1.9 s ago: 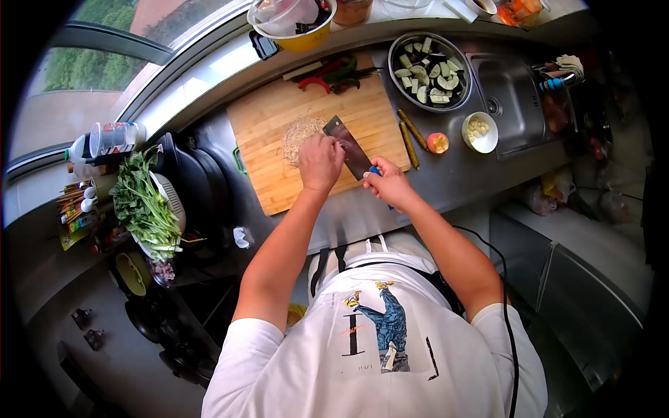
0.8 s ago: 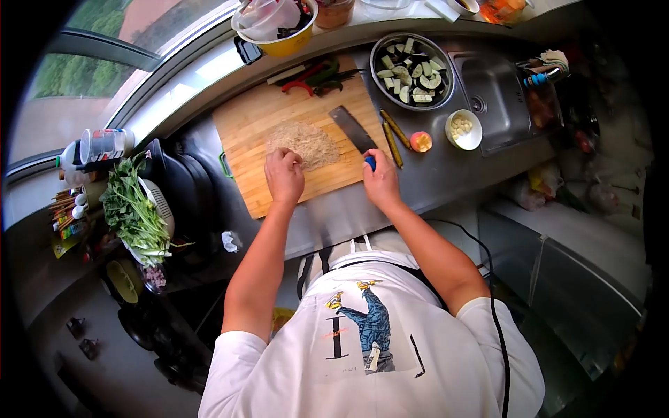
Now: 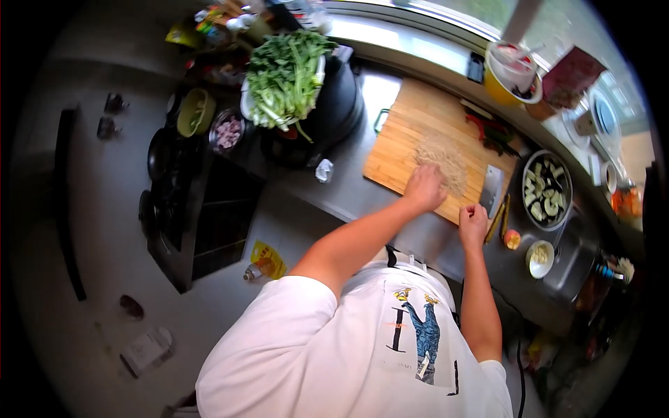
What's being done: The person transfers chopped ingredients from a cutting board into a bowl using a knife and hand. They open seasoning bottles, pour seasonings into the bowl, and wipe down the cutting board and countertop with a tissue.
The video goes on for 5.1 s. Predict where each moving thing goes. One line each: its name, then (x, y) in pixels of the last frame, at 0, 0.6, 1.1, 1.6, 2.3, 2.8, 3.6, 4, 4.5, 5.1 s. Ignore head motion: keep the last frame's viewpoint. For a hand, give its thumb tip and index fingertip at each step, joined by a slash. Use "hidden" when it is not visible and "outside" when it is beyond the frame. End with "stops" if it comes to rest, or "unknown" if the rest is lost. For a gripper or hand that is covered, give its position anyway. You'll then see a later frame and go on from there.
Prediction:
cleaver with blue handle: (489, 194) (489, 194) (489, 194) (489, 194) (489, 194) (489, 194) (489, 194) (489, 194) (488, 194) (492, 208)
small white bowl with dark outside: hidden (166, 108) (166, 108) (166, 108) (173, 101) (162, 99) (328, 168) (397, 123) (418, 100) (416, 101)
left hand: (439, 185)/(441, 178) (389, 193)/(392, 202) (271, 183)/(276, 200) (177, 130)/(179, 127) (177, 106)/(175, 105) (166, 103)/(163, 102) (321, 197)/(319, 192) (391, 145)/(388, 146) (412, 124)/(415, 117) (381, 159)/(379, 153)
right hand: (464, 208)/(468, 211) (420, 189)/(422, 194) (325, 196)/(329, 207) (264, 189)/(273, 197) (221, 158)/(224, 165) (217, 162)/(223, 166) (349, 227)/(350, 234) (433, 224)/(435, 230) (471, 215)/(483, 210) (482, 224)/(477, 234)

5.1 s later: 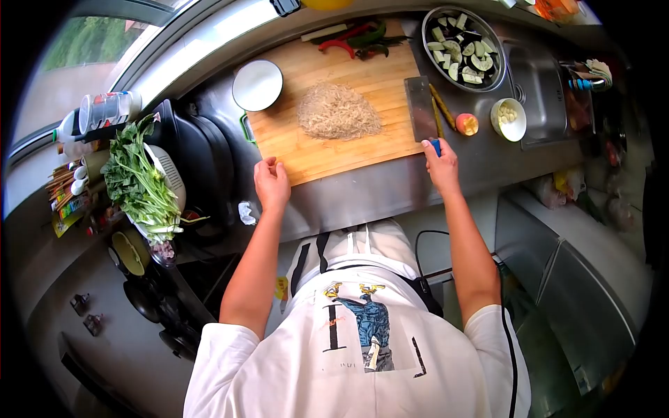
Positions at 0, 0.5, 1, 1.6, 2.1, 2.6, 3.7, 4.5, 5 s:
cleaver with blue handle: (422, 113) (408, 155) (382, 195) (340, 202) (339, 204) (277, 96) (405, 139) (377, 130) (367, 135)
left hand: (278, 163)/(273, 159) (323, 193)/(318, 189) (323, 189)/(322, 179) (317, 188)/(317, 182) (314, 187)/(314, 184) (250, 99)/(252, 96) (298, 127)/(295, 126) (350, 160)/(343, 159) (342, 160)/(338, 154)
right hand: (424, 139)/(427, 150) (413, 175)/(420, 190) (383, 216)/(393, 224) (343, 223)/(354, 227) (340, 226)/(350, 234) (291, 130)/(306, 131) (401, 163)/(403, 177) (376, 152)/(391, 158) (364, 155)/(374, 167)

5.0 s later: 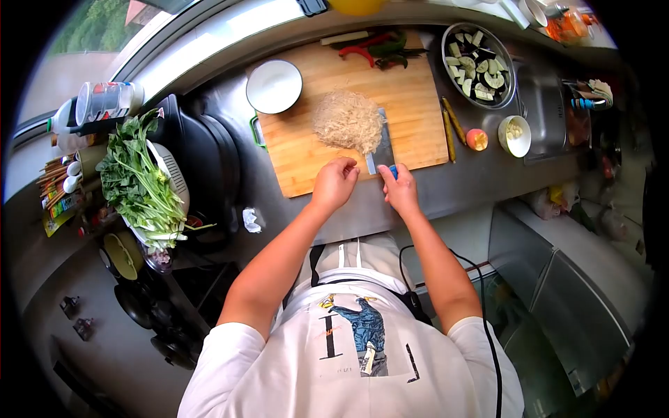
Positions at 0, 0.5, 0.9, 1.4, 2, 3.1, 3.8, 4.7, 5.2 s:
cleaver with blue handle: (382, 145) (379, 145) (321, 117) (283, 98) (300, 114) (391, 181) (359, 156) (328, 127) (282, 99)
pile of pale chopped ingredients: (348, 121) (346, 123) (306, 101) (267, 86) (272, 85) (272, 85) (343, 118) (310, 100) (260, 88)
left hand: (357, 169)/(352, 163) (321, 161)/(322, 161) (293, 142)/(297, 141) (267, 112)/(272, 109) (268, 124)/(273, 127) (326, 152)/(315, 125) (327, 145)/(328, 125) (292, 128)/(299, 125) (295, 135)/(301, 136)
right hand: (379, 165)/(388, 178) (376, 170)/(386, 182) (328, 139)/(343, 151) (297, 107)/(303, 114) (315, 129)/(328, 138) (403, 201)/(405, 209) (366, 168)/(376, 177) (339, 137)/(353, 148) (303, 102)/(305, 111)

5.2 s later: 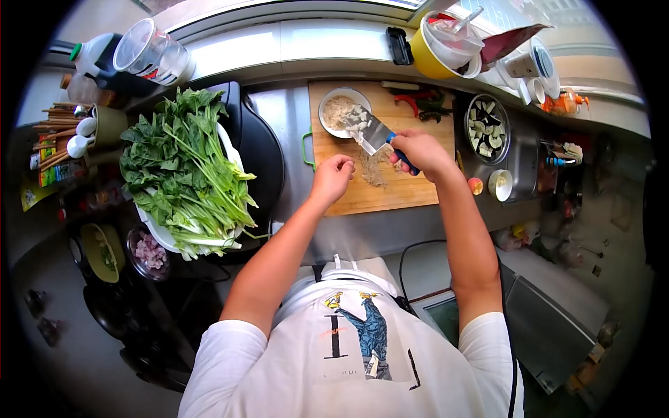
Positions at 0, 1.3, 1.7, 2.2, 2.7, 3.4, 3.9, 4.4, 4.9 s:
cleaver with blue handle: (371, 132) (429, 171) (405, 171) (397, 179) (406, 179) (374, 131) (383, 137) (408, 163) (426, 153)
pile of pale chopped ingredients: (342, 112) (389, 154) (386, 152) (383, 151) (385, 158) (342, 112) stops
left hand: (350, 162)/(353, 162) (364, 187)/(357, 161) (377, 175)/(372, 150) (389, 177)/(388, 164) (366, 163)/(369, 162) (361, 165)/(365, 165) (363, 165)/(365, 166) (373, 173)/(370, 169) (368, 175)/(373, 169)
right hand: (392, 140)/(388, 148) (431, 191)/(429, 196) (408, 189)/(414, 192) (405, 192)/(405, 198) (415, 193)/(414, 200) (389, 135)/(394, 147) (406, 146)/(412, 159) (426, 188)/(428, 181) (437, 178)/(440, 170)

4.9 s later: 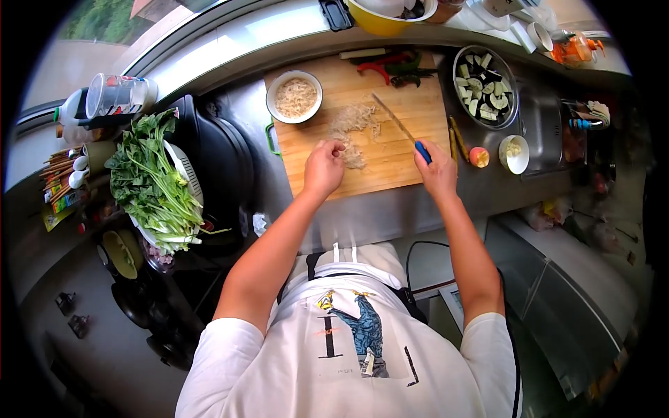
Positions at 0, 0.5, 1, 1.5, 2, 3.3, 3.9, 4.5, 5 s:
cleaver with blue handle: (398, 123) (384, 131) (398, 124) (379, 136) (388, 153) (365, 161) (362, 156) (308, 111) (311, 109)
left hand: (335, 158)/(340, 150) (333, 158)/(335, 154) (328, 159)/(329, 157) (338, 175)/(332, 165) (336, 176)/(327, 156) (344, 144)/(355, 134) (309, 129)/(325, 130) (285, 123)/(305, 123) (296, 106)/(296, 107)
right hand: (416, 151)/(421, 142) (406, 154)/(408, 143) (410, 154)/(414, 145) (389, 168)/(395, 157) (398, 183)/(394, 184) (378, 177)/(378, 187) (383, 177)/(382, 185) (332, 117)/(338, 129) (337, 124)/(343, 119)

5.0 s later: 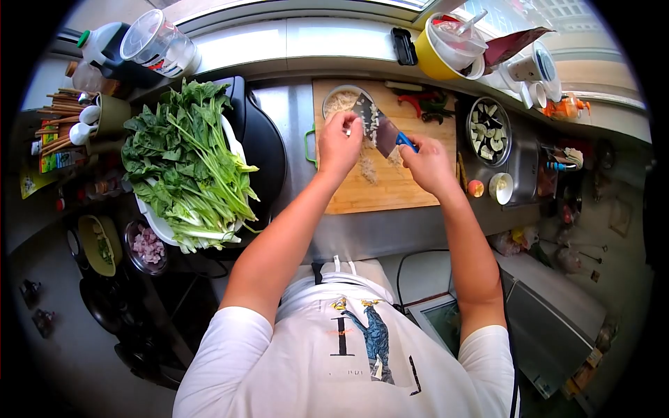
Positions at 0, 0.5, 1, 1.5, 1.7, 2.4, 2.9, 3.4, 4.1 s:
cleaver with blue handle: (378, 127) (384, 130) (384, 115) (395, 130) (414, 145) (425, 178) (452, 158) (450, 151) (448, 163)
left hand: (357, 121)/(354, 121) (377, 105)/(372, 100) (354, 93)/(352, 90) (351, 96)/(352, 94) (364, 122)/(364, 118) (380, 159)/(384, 154) (387, 169)/(389, 161) (383, 177)/(393, 164) (378, 157)/(376, 159)
right hand: (403, 146)/(402, 142) (401, 141)/(397, 143) (415, 137)/(412, 136) (420, 158)/(420, 154) (430, 179)/(430, 177) (432, 207)/(434, 204) (452, 186)/(458, 178) (454, 178)/(459, 169) (446, 193)/(452, 181)

